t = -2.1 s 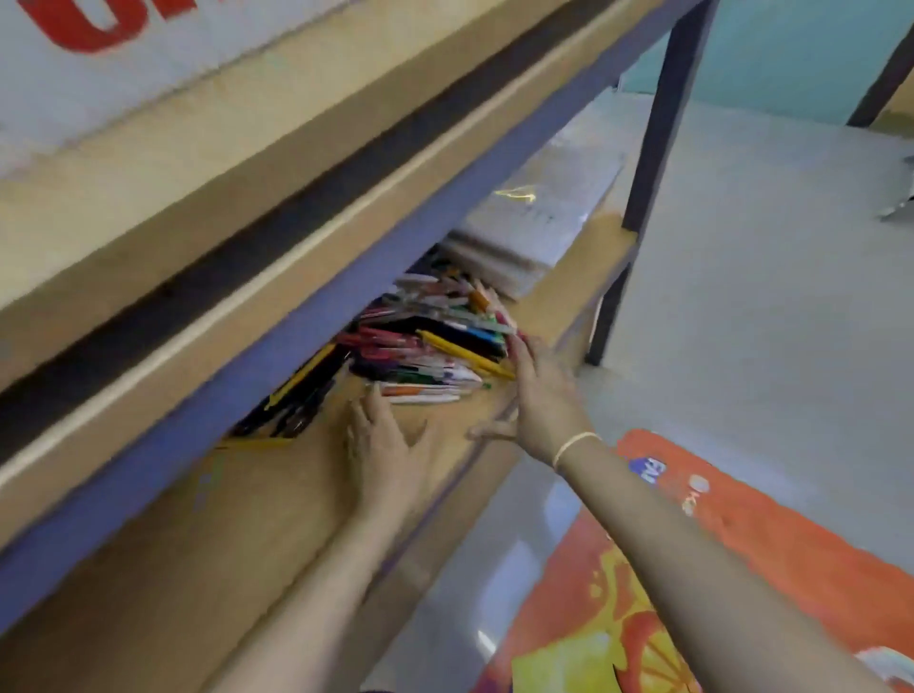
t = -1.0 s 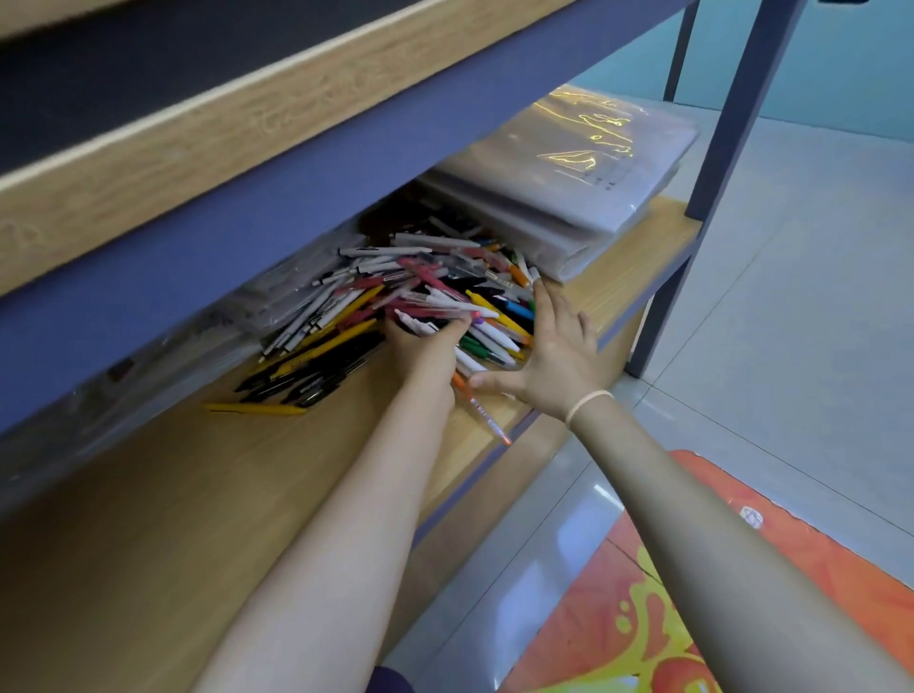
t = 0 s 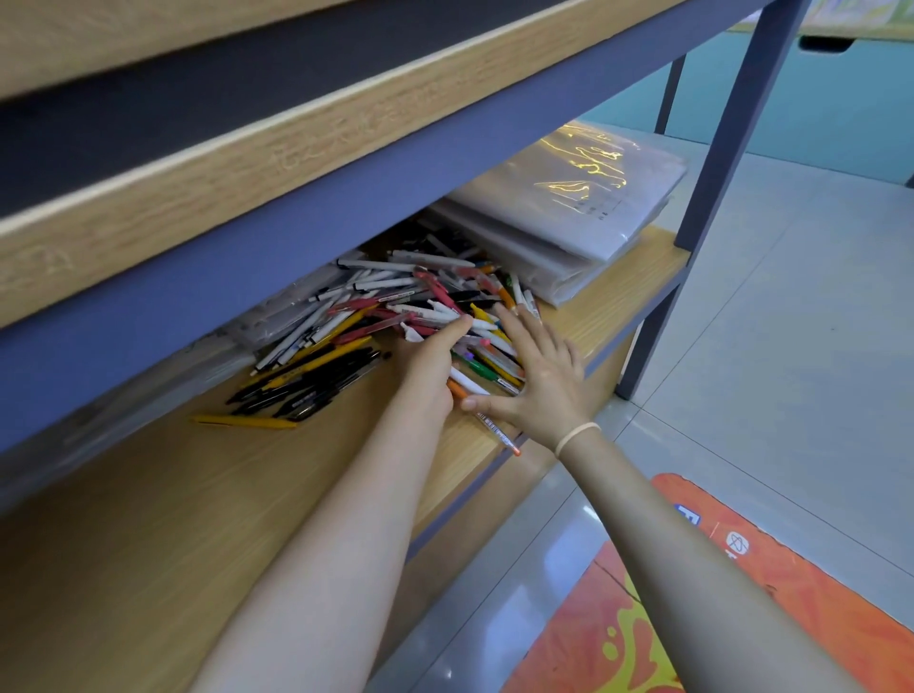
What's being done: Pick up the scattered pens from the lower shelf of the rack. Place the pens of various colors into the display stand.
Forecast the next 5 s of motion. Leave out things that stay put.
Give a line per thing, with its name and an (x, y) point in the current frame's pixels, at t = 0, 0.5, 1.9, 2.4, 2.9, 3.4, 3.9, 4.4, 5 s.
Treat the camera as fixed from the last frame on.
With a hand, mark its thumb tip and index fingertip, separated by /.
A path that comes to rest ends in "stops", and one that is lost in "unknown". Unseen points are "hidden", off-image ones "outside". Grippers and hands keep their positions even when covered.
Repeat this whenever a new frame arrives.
bunch of assorted pens: (464, 364) (455, 376) (461, 486) hidden hidden hidden hidden hidden hidden
orange pen: (483, 417) (469, 426) (481, 583) hidden hidden hidden hidden hidden hidden
left hand: (475, 317)/(433, 332) (467, 328)/(427, 329) (485, 449)/(468, 432) unknown
right hand: (459, 396)/(495, 307) (470, 390)/(477, 330) (591, 373)/(557, 373) unknown

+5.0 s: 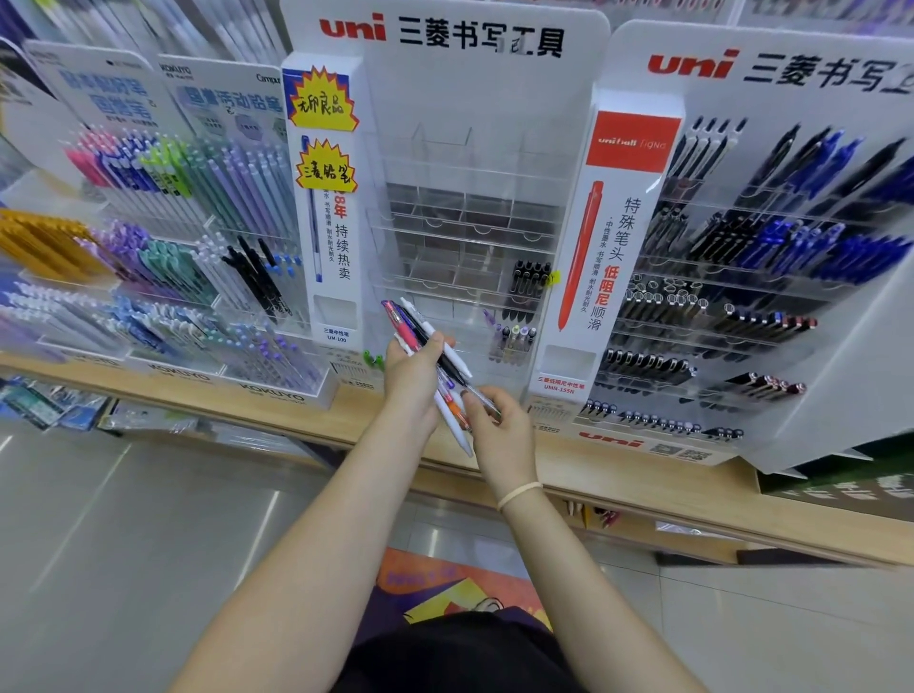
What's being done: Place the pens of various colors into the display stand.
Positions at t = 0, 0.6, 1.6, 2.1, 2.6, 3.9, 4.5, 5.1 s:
bunch of assorted pens: (437, 367) (448, 372) (455, 432) (439, 417) (370, 396) outside stops
white pen: (436, 337) (452, 351) (464, 458) (458, 427) (398, 404) (42, 307) (61, 323) (24, 317)
black pen: (446, 364) (465, 379) (454, 455) (447, 429) (379, 407) outside stops
purple pen: (419, 345) (432, 358) (460, 425) (445, 406) (380, 385) outside stops
white pen: hidden hidden (429, 421) (412, 414) (341, 395) outside stops
orange pen: hidden hidden (437, 429) (420, 411) (350, 390) outside stops
left hand: (435, 337)/(431, 335) (460, 351)/(462, 351) (476, 455)/(491, 449) (475, 427)/(475, 413) (396, 399)/(400, 393) outside outside/(3, 338) outside
right hand: (468, 396)/(459, 401) (500, 372)/(476, 378) (463, 364)/(468, 337) (473, 385)/(472, 396) (426, 345)/(412, 353) (43, 289)/(45, 288) (61, 305)/(62, 308) (24, 295)/(30, 303)

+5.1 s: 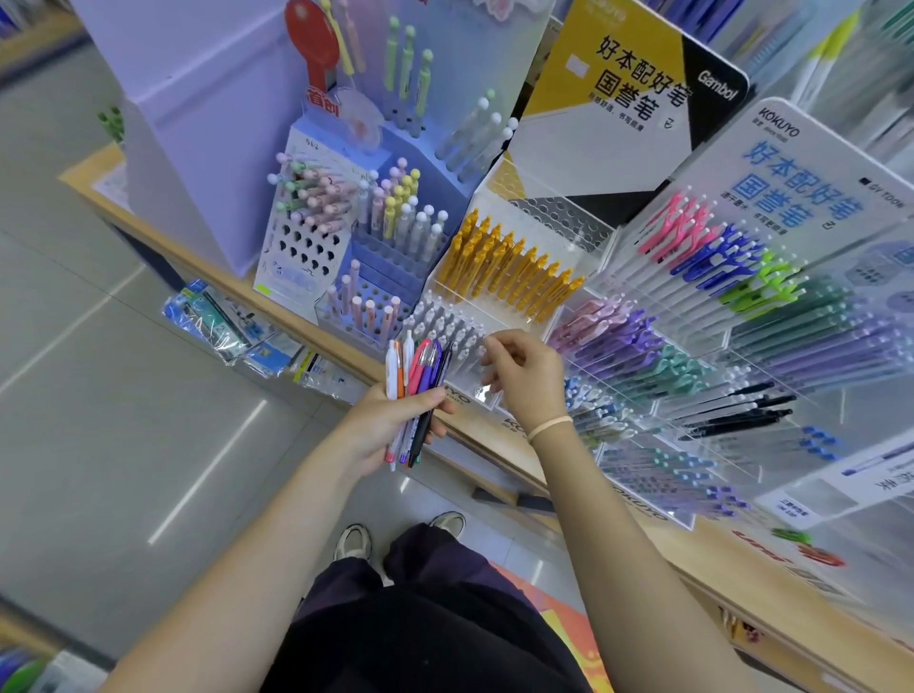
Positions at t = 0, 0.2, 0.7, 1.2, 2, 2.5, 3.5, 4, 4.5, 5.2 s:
bunch of assorted pens: (413, 396) (428, 401) (441, 390) (465, 328) (448, 203) (433, 174) (445, 171) (464, 224) (663, 451) (818, 582)
black pen: (430, 406) (443, 417) (477, 404) (573, 302) (562, 148) (533, 134) (515, 121) (515, 121) hidden hidden
purple pen: (423, 389) (438, 396) (459, 390) (482, 318) (466, 191) (453, 166) (464, 177) (510, 238) (762, 530) outside
green pen: hidden hidden hidden hidden hidden hidden hidden (483, 227) (672, 471) (831, 591)
white pen: (391, 389) (404, 395) (415, 387) (446, 316) (432, 183) (420, 155) (433, 157) (453, 209) (656, 431) (812, 562)
orange pen: (400, 390) (414, 395) (426, 388) (455, 321) (441, 186) (427, 162) (441, 164) (462, 218) hidden hidden
left hand: (443, 394)/(447, 394) (459, 404)/(460, 404) (476, 409)/(473, 405) (513, 320)/(503, 325) (486, 186)/(489, 202) (465, 170)/(474, 182) (480, 191)/(473, 198) (503, 239)/(499, 258) (716, 478)/(725, 487) (852, 593)/(856, 600)
right hand: (488, 343)/(483, 351) (470, 364)/(464, 372) (519, 362)/(505, 356) (645, 278)/(639, 265) (607, 148)/(606, 132) (569, 112)/(567, 106) (499, 156)/(492, 171) (562, 221)/(550, 221) (856, 543)/(838, 531) outside

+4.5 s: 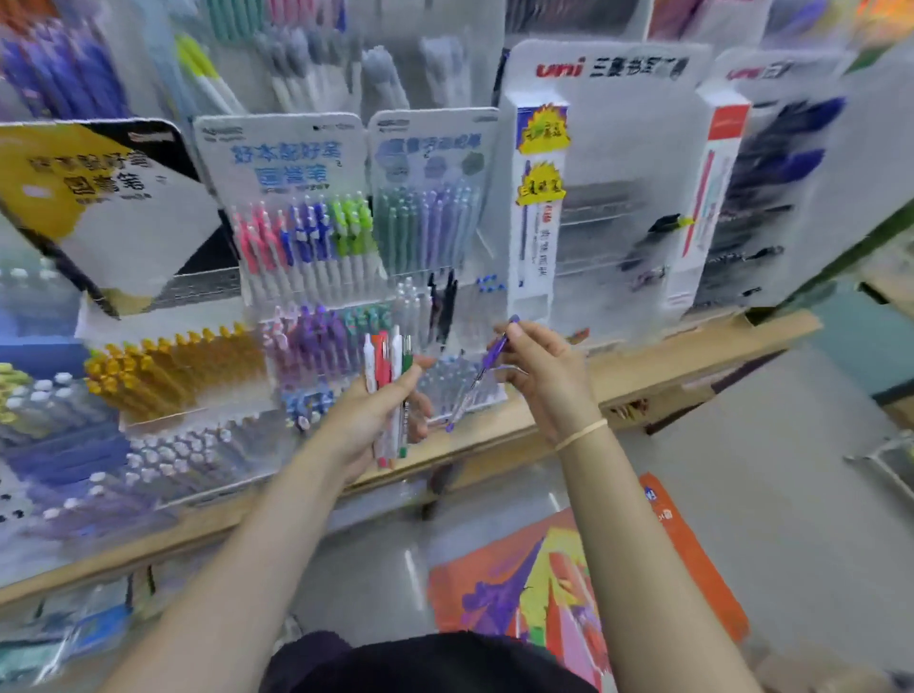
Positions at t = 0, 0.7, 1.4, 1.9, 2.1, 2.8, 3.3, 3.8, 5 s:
bunch of assorted pens: (387, 386) (573, 361) (559, 356) (558, 358) (553, 361) (553, 370) (557, 365) stops
purple pen: (478, 374) (674, 326) (582, 334) (580, 335) (574, 339) (575, 338) (573, 342) hidden (573, 341)
green pen: (404, 393) (627, 344) (595, 332) (597, 332) (593, 336) (593, 347) (601, 341) (604, 340) (618, 317)
white pen: (370, 379) (559, 353) (545, 359) (546, 361) (541, 365) (540, 372) (545, 367) (548, 365) (550, 360)
left hand: (428, 371)/(443, 369) (592, 349)/(599, 350) (576, 344)/(574, 345) (573, 343)/(573, 341) (568, 347)/(570, 346) (572, 353)/(568, 353) (570, 352)/(578, 346) (580, 350)/(577, 347) (576, 344)/(574, 353)
right hand: (518, 333)/(507, 335) (687, 312)/(686, 303) (583, 333)/(582, 331) (580, 335)/(579, 334) (574, 336)/(573, 335) (572, 337)/(575, 335) (571, 339)/(577, 340) (574, 330)/(576, 336) (589, 327)/(589, 322)

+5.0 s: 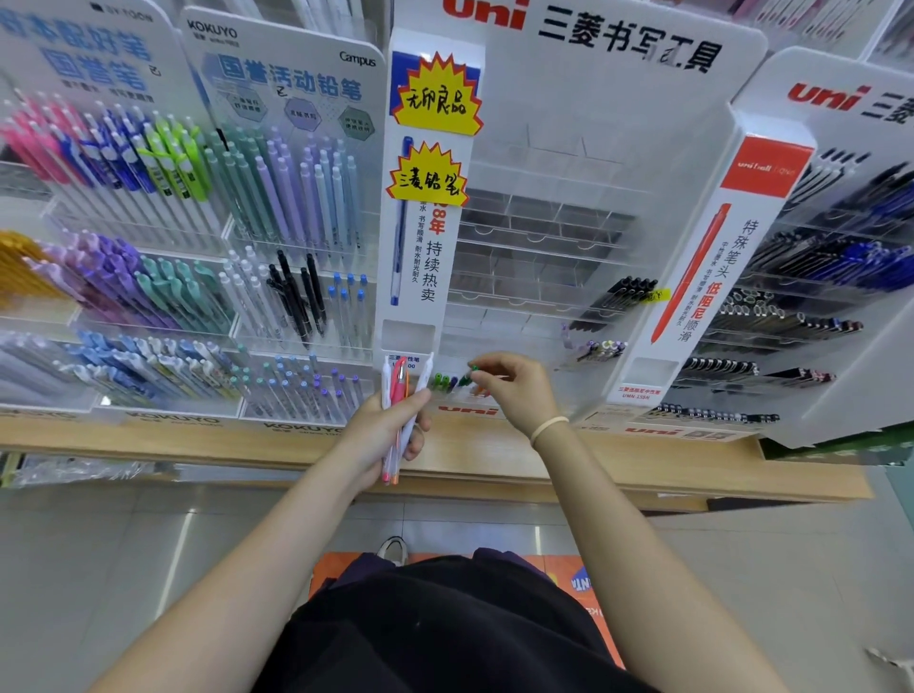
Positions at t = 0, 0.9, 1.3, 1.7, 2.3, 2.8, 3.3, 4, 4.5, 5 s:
bunch of assorted pens: (398, 407) (399, 410) (417, 405) (421, 405) (221, 372) outside outside outside outside outside
green pen: (464, 380) (458, 389) hidden hidden hidden (76, 328) hidden hidden hidden hidden
white pen: (416, 402) (428, 399) (449, 399) (468, 396) (323, 370) outside outside outside outside hidden
white pen: (386, 400) (383, 404) (406, 399) (413, 403) (203, 386) outside outside outside outside outside
orange pen: (401, 400) (406, 404) (428, 398) (434, 397) (241, 355) outside outside outside outside outside
left hand: (427, 392)/(428, 402) (433, 399)/(435, 394) (451, 397)/(456, 400) (456, 386)/(468, 385) (241, 357)/(267, 358) outside outside outside outside outside
right hand: (472, 376)/(469, 370) (466, 383)/(468, 386) (476, 360)/(462, 360) (503, 345)/(489, 350) (328, 314)/(316, 309) outside outside outside outside outside

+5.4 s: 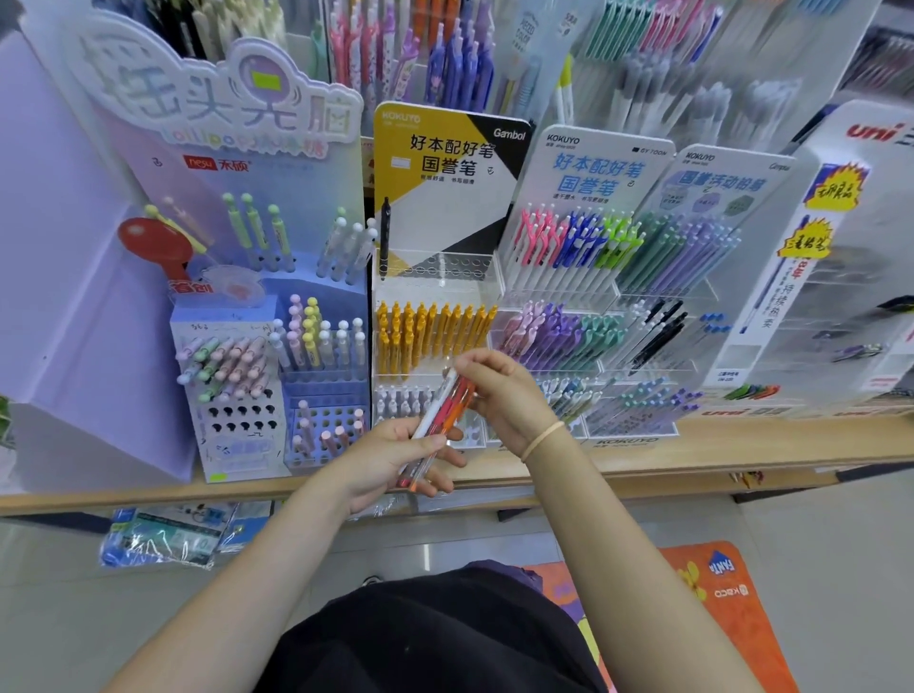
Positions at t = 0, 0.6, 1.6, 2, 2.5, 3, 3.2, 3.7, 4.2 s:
bunch of assorted pens: (434, 421) (424, 397) (418, 413) (413, 415) (410, 411) (411, 410) (411, 412) (412, 414) (428, 401)
white pen: (430, 414) (471, 414) (483, 404) (473, 404) (469, 401) (467, 403) (466, 404) (463, 412) hidden
orange pen: (447, 421) (431, 395) (425, 411) (420, 413) (417, 410) (418, 408) (418, 410) (419, 412) (441, 398)
left hand: (445, 440)/(458, 437) (446, 410)/(445, 420) (419, 421)/(434, 423) (417, 423)/(431, 423) (413, 422)/(430, 423) (414, 420)/(429, 420) (414, 421)/(429, 421) (416, 424)/(431, 424) (433, 409)/(451, 414)
right hand: (457, 366)/(457, 366) (493, 366)/(492, 367) (498, 388)/(491, 384) (482, 387)/(474, 381) (481, 384)/(473, 379) (480, 387)/(472, 382) (478, 389)/(470, 384) (468, 401)/(466, 402) (456, 368)/(444, 370)

